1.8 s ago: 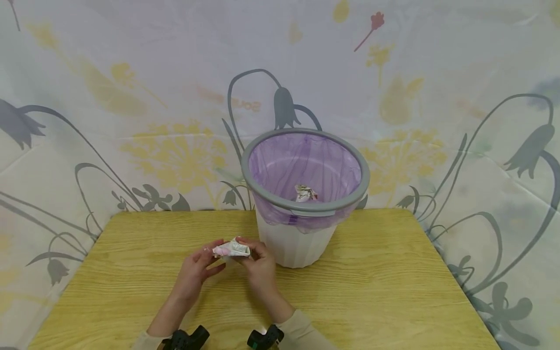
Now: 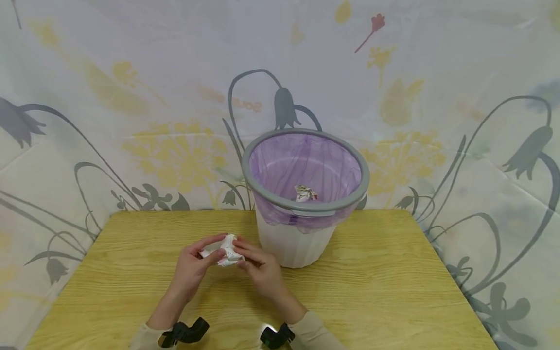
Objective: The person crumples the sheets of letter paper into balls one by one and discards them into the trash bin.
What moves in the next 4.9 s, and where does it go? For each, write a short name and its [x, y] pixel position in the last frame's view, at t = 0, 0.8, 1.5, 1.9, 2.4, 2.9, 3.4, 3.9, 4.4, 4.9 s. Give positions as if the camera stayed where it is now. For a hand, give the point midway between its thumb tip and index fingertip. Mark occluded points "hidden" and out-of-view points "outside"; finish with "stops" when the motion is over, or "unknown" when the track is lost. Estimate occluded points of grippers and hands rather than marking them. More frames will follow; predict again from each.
left hand: [228, 243] [233, 250] [228, 257] [229, 261] [233, 262] [233, 257] [234, 257] [234, 253] [236, 247] [227, 239]
right hand: [239, 255] [242, 250] [238, 249] [237, 252] [239, 254] [238, 255] [237, 256] [236, 256] [239, 250] [242, 244]

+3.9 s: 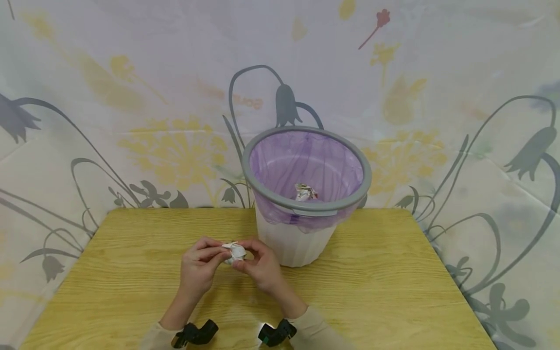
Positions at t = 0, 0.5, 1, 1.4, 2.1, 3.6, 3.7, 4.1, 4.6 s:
left hand: [234, 252] [235, 246] [227, 238] [231, 241] [225, 240] [236, 249] stops
right hand: [236, 255] [239, 249] [242, 242] [239, 245] [244, 244] [239, 246] [239, 247] [242, 248] [255, 252]

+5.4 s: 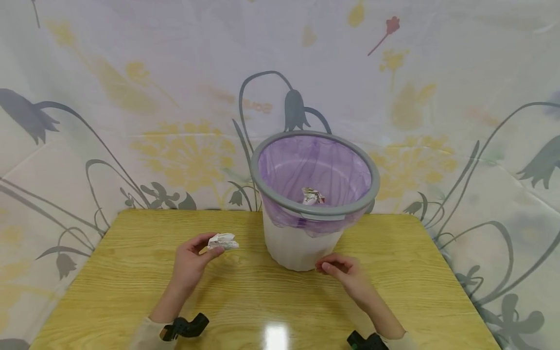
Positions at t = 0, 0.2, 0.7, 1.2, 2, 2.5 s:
crumpled white letter paper: [223, 242] [219, 236] [219, 206] [217, 198] [224, 181] [231, 165]
left hand: [224, 241] [221, 236] [221, 208] [220, 199] [225, 183] [232, 168]
right hand: [322, 263] [343, 249] [378, 209] [387, 182] [370, 176] [372, 177]

